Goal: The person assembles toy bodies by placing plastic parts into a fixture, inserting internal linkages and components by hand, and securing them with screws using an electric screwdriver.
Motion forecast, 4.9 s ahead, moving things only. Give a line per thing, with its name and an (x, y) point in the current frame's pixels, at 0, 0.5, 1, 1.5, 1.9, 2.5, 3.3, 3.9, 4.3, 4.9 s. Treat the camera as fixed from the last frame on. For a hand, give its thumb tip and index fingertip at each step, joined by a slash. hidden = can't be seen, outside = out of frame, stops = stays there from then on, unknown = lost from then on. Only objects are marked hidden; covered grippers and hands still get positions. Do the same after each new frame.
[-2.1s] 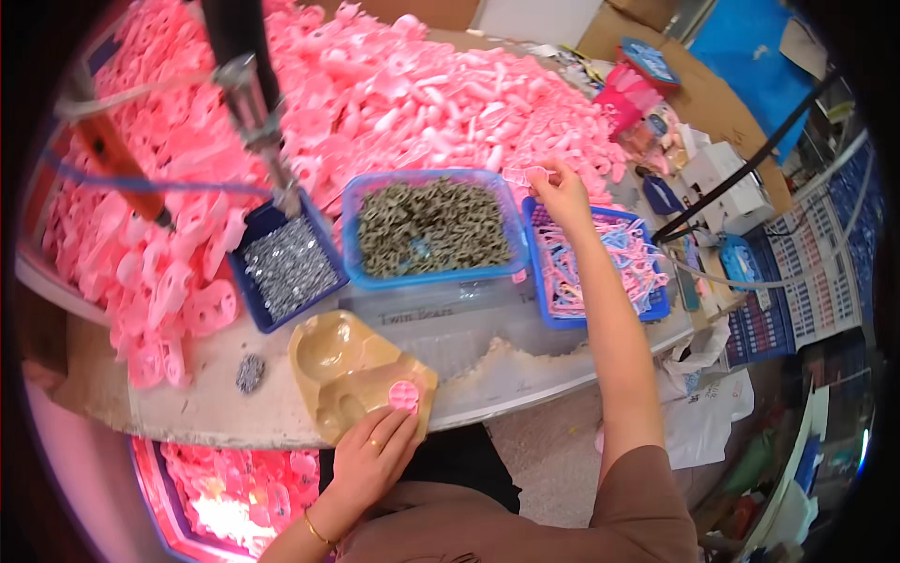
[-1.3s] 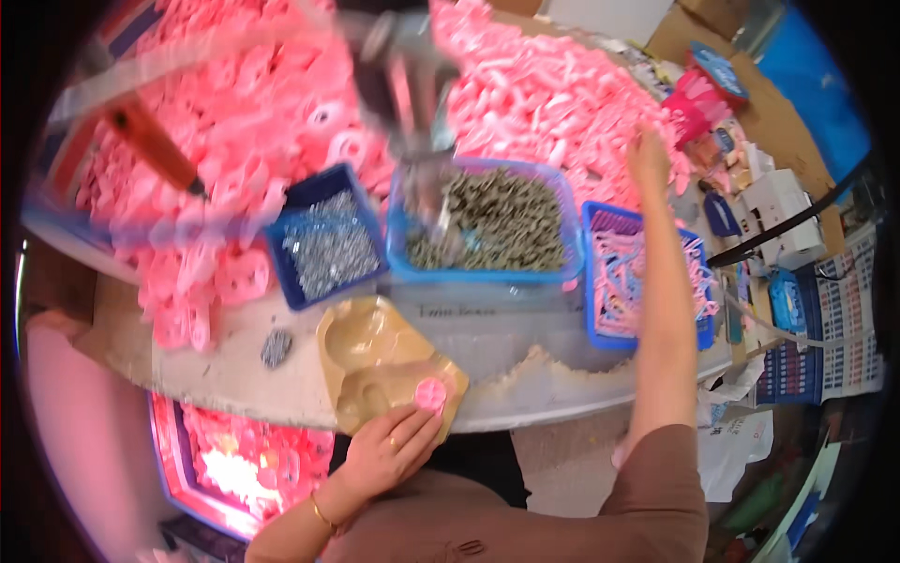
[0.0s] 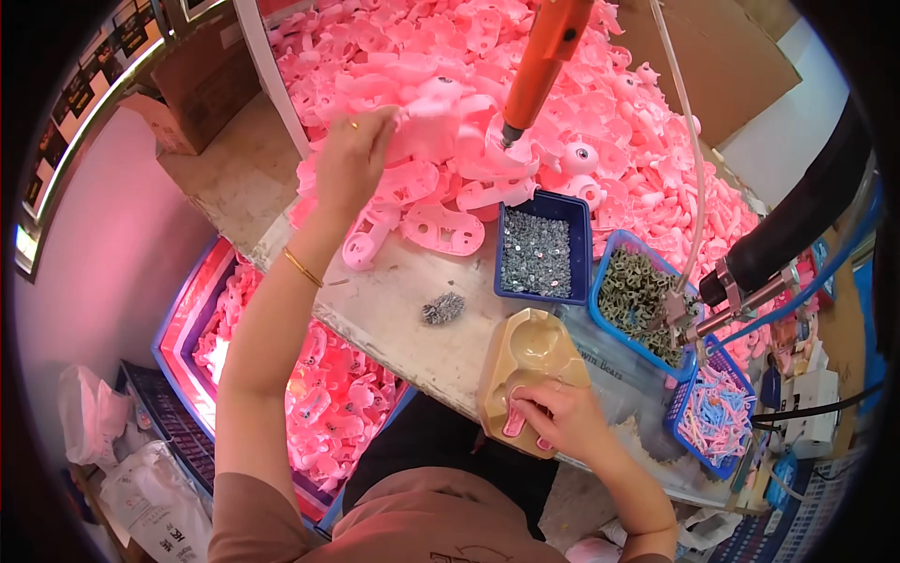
pink toy body shell: (429, 120) (420, 231) (539, 378) (548, 387) (551, 390) (544, 389) (561, 391) (552, 392) stops
small olive plastic connector: hidden hidden hidden hidden hidden hidden (605, 368) (554, 373) (552, 393) (550, 391)
left hand: (387, 129)/(388, 111) (405, 273)/(398, 252) (467, 369)/(467, 338) (534, 426)/(560, 379) (537, 426)/(565, 382) (532, 426)/(554, 384) (578, 398)/(594, 356) (552, 379)/(561, 362) (552, 383)/(561, 372) (549, 376)/(551, 371)
right hand: (521, 403)/(521, 398) (515, 392)/(527, 364) (557, 433)/(567, 378) (567, 439)/(583, 392) (569, 434)/(582, 395) (624, 347)/(625, 333) (617, 362)/(613, 357) (715, 407)/(718, 396) (701, 411)/(707, 402) (721, 389)/(720, 383)

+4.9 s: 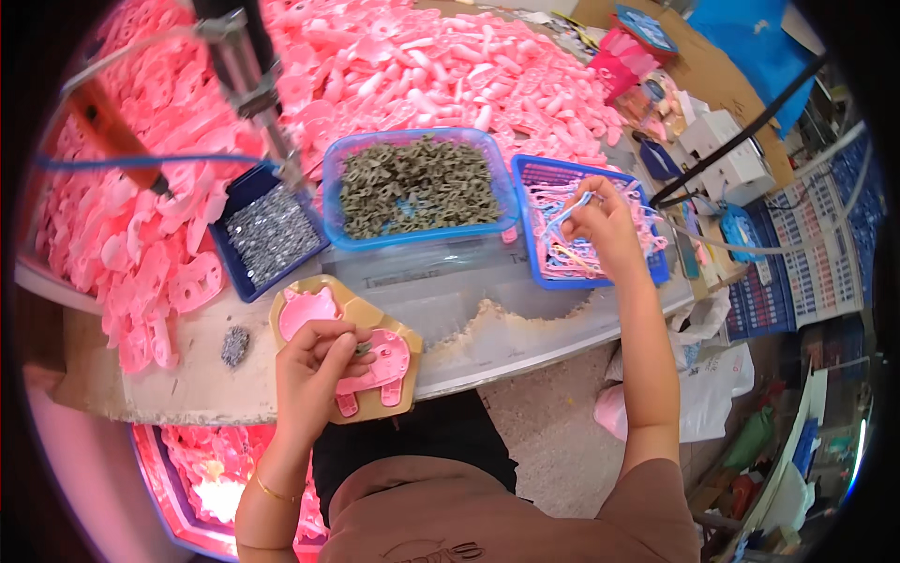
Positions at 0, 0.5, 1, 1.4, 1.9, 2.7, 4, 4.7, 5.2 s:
pink toy body shell: (359, 348) (359, 348) (359, 348) (359, 348) (329, 353) (345, 350) stops
orange electric screwdriver: (112, 134) (112, 134) (112, 134) (112, 134) (112, 134) (112, 134) (112, 134) (170, 132) (250, 119)
blue plastic linkage: (570, 213) (380, 328) (375, 353) (356, 372) (342, 363) (347, 363) (334, 367) stops
small olive plastic connector: (361, 348) (355, 342) (361, 359) (356, 371) (330, 359) hidden hidden (331, 364) (331, 364)
left hand: (345, 337)/(350, 328) (347, 325)/(358, 324) (347, 333)/(359, 336) (353, 346)/(364, 344) (285, 348)/(291, 333) (349, 398)/(346, 368) (330, 358)/(325, 333) (282, 268)/(275, 254) (292, 243)/(291, 231)
right hand: (575, 204)/(572, 198) (405, 324)/(412, 313) (407, 350)/(392, 332) (384, 371)/(373, 356) (355, 371)/(356, 356) (372, 365)/(365, 351) (166, 205)/(174, 102) (164, 195)/(179, 118) (248, 205)/(249, 130)

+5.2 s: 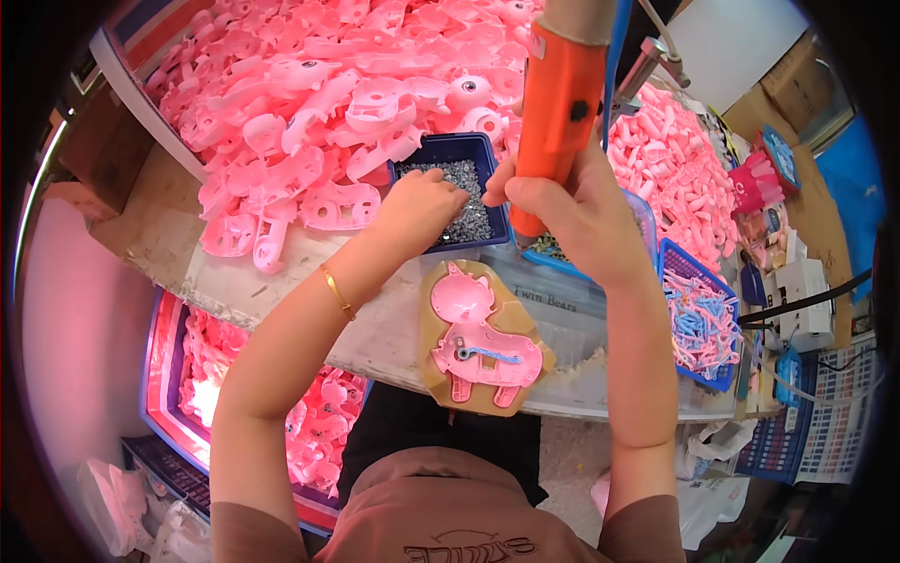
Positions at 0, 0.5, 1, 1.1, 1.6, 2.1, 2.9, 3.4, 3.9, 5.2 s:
orange electric screwdriver: (558, 113) (581, 134) (604, 178) (609, 181) (609, 253) (609, 273) (400, 28) stops
black screw-feeding screwdriver: (640, 42) (640, 42) (640, 42) (640, 42) (640, 42) (640, 42) (640, 42) (621, 142) (659, 175) (667, 200)
left hand: (447, 219)/(451, 207) (477, 269)/(470, 258) (499, 334)/(492, 314) (503, 344)/(492, 321) (491, 382)/(496, 358) (488, 380)/(496, 360) (468, 382)/(480, 354) (472, 390)/(485, 356) (477, 392)/(465, 367) (483, 363)/(483, 327)
right hand: (509, 180)/(518, 110) (511, 216)/(508, 151) (511, 256)/(517, 192) (512, 263)/(519, 197) (526, 314)/(529, 268) (526, 317)/(537, 290) (666, 197)/(662, 140) (666, 72)/(606, 20) (564, 215)/(548, 93) (698, 218)/(642, 199)

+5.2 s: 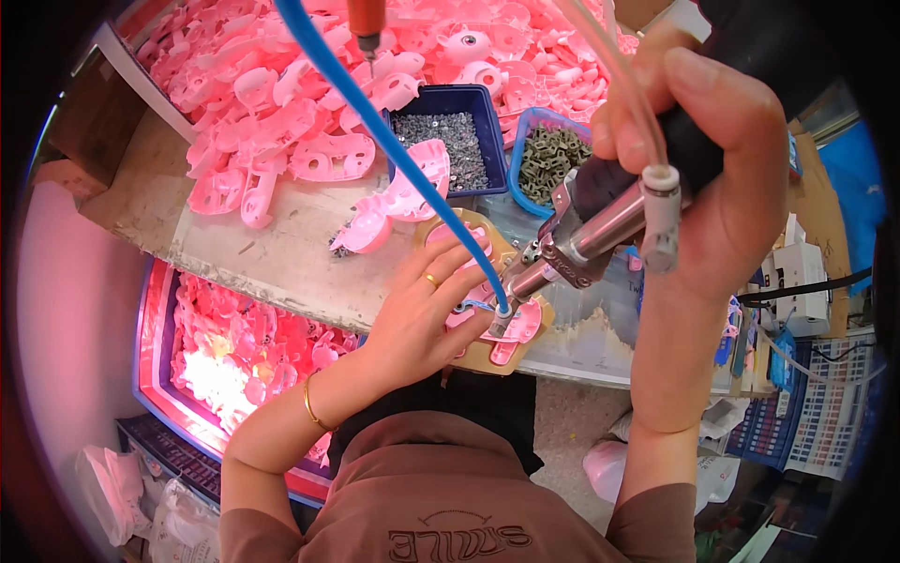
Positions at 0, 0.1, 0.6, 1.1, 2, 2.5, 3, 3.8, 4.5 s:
pink toy body shell: (475, 296) (472, 299) (466, 295) (482, 305) (478, 300) (520, 288) (328, 347) hidden hidden
black screw-feeding screwdriver: (682, 134) (678, 139) (692, 164) (660, 137) (718, 95) (570, 76) stops
pink toy leg: hidden hidden hidden hidden hidden hidden hidden (541, 294) (488, 336)
left hand: (482, 316)/(482, 277) (486, 314)/(492, 275) (475, 320)/(483, 302) (449, 294)/(453, 286) (336, 251)/(320, 253) (457, 350)/(474, 331) (262, 393)/(260, 359) (525, 342)/(562, 314) (479, 382)/(500, 350)
right hand: (722, 130)/(666, 102) (726, 109)/(667, 92) (688, 213)/(682, 107) (566, 158)/(553, 64) (717, 74)/(679, 55) (792, 84)/(735, 44) (671, 192)/(680, 191) (572, 288)/(552, 272) (626, 142)/(634, 151)

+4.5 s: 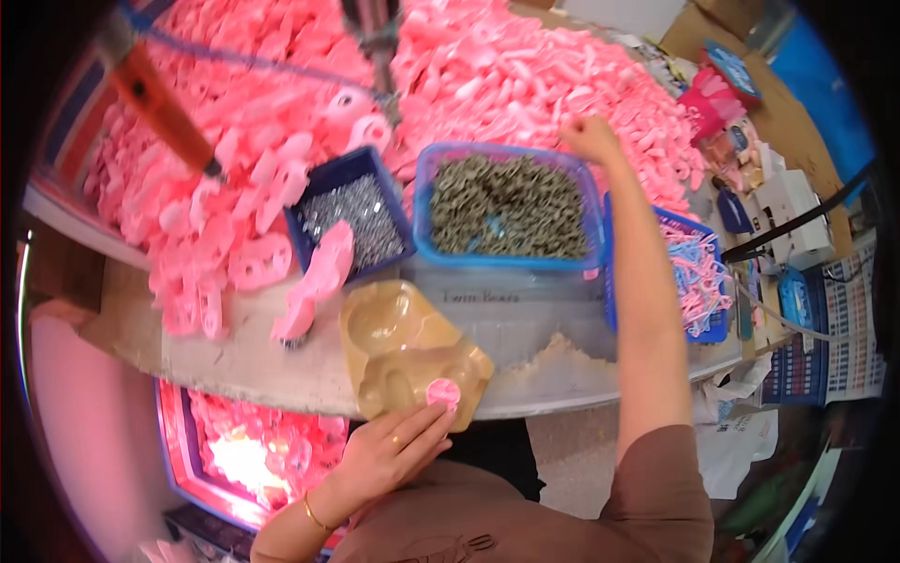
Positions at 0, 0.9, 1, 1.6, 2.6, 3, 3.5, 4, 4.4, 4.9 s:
pink toy body shell: (318, 279) (326, 278) (326, 283) (421, 350) (430, 364) (430, 364) (429, 359) (429, 362) (430, 371) (430, 371)
pink toy leg: (443, 393) (449, 400) (449, 396) (450, 412) stops
small olive plastic connector: hidden hidden hidden hidden hidden hidden hidden (487, 294) (424, 362) (418, 368)
left hand: (441, 439)/(448, 410) (295, 339)/(278, 314) (302, 353)/(296, 343) (379, 416)/(326, 346) (433, 402)/(421, 342) (435, 402)/(427, 350) (432, 402)/(428, 349) (446, 389)/(439, 336) (427, 371)/(432, 347) (407, 357)/(417, 346)
right hand: (556, 136)/(568, 141) (416, 427)/(403, 393) (421, 420)/(401, 385) (454, 410)/(431, 390) (467, 402)/(458, 346) (467, 404)/(457, 348) (492, 214)/(486, 204) (498, 284)/(495, 282) (601, 280)/(596, 269) (660, 258)/(665, 253)

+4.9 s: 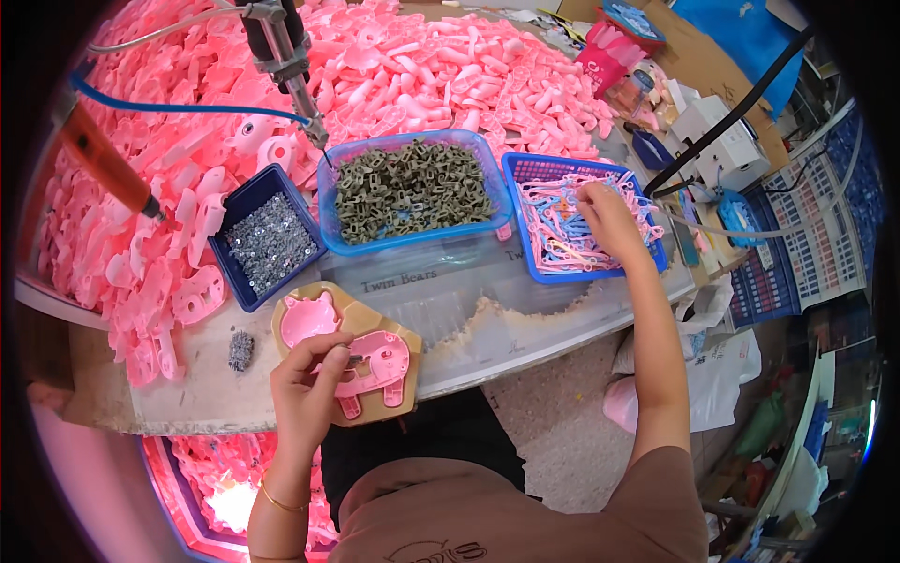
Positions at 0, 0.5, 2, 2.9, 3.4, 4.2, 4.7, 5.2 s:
pink toy body shell: (359, 356) (359, 356) (327, 357) (351, 351) (349, 349) (358, 355) stops
orange electric screwdriver: (105, 162) (105, 162) (105, 162) (105, 162) (105, 162) (173, 162) (223, 152) (254, 181)
blue plastic linkage: hidden (388, 345) (357, 370) (370, 361) (363, 360) (376, 359) stops
small olive plastic connector: (352, 359) (360, 358) (328, 372) hidden hidden (325, 371) (325, 371) hidden
left hand: (338, 349)/(346, 338) (347, 344)/(359, 341) (292, 354)/(292, 340) (364, 407)/(341, 383) (362, 405)/(337, 378) (282, 253)/(279, 251) (303, 305)/(299, 291) (351, 347)/(338, 325)
right hand: (578, 204)/(581, 198) (401, 338)/(386, 333) (359, 375)/(352, 363) (394, 364)/(392, 351) (385, 358)/(386, 351) (168, 257)/(170, 200) (220, 271)/(213, 213) (239, 313)/(227, 254)

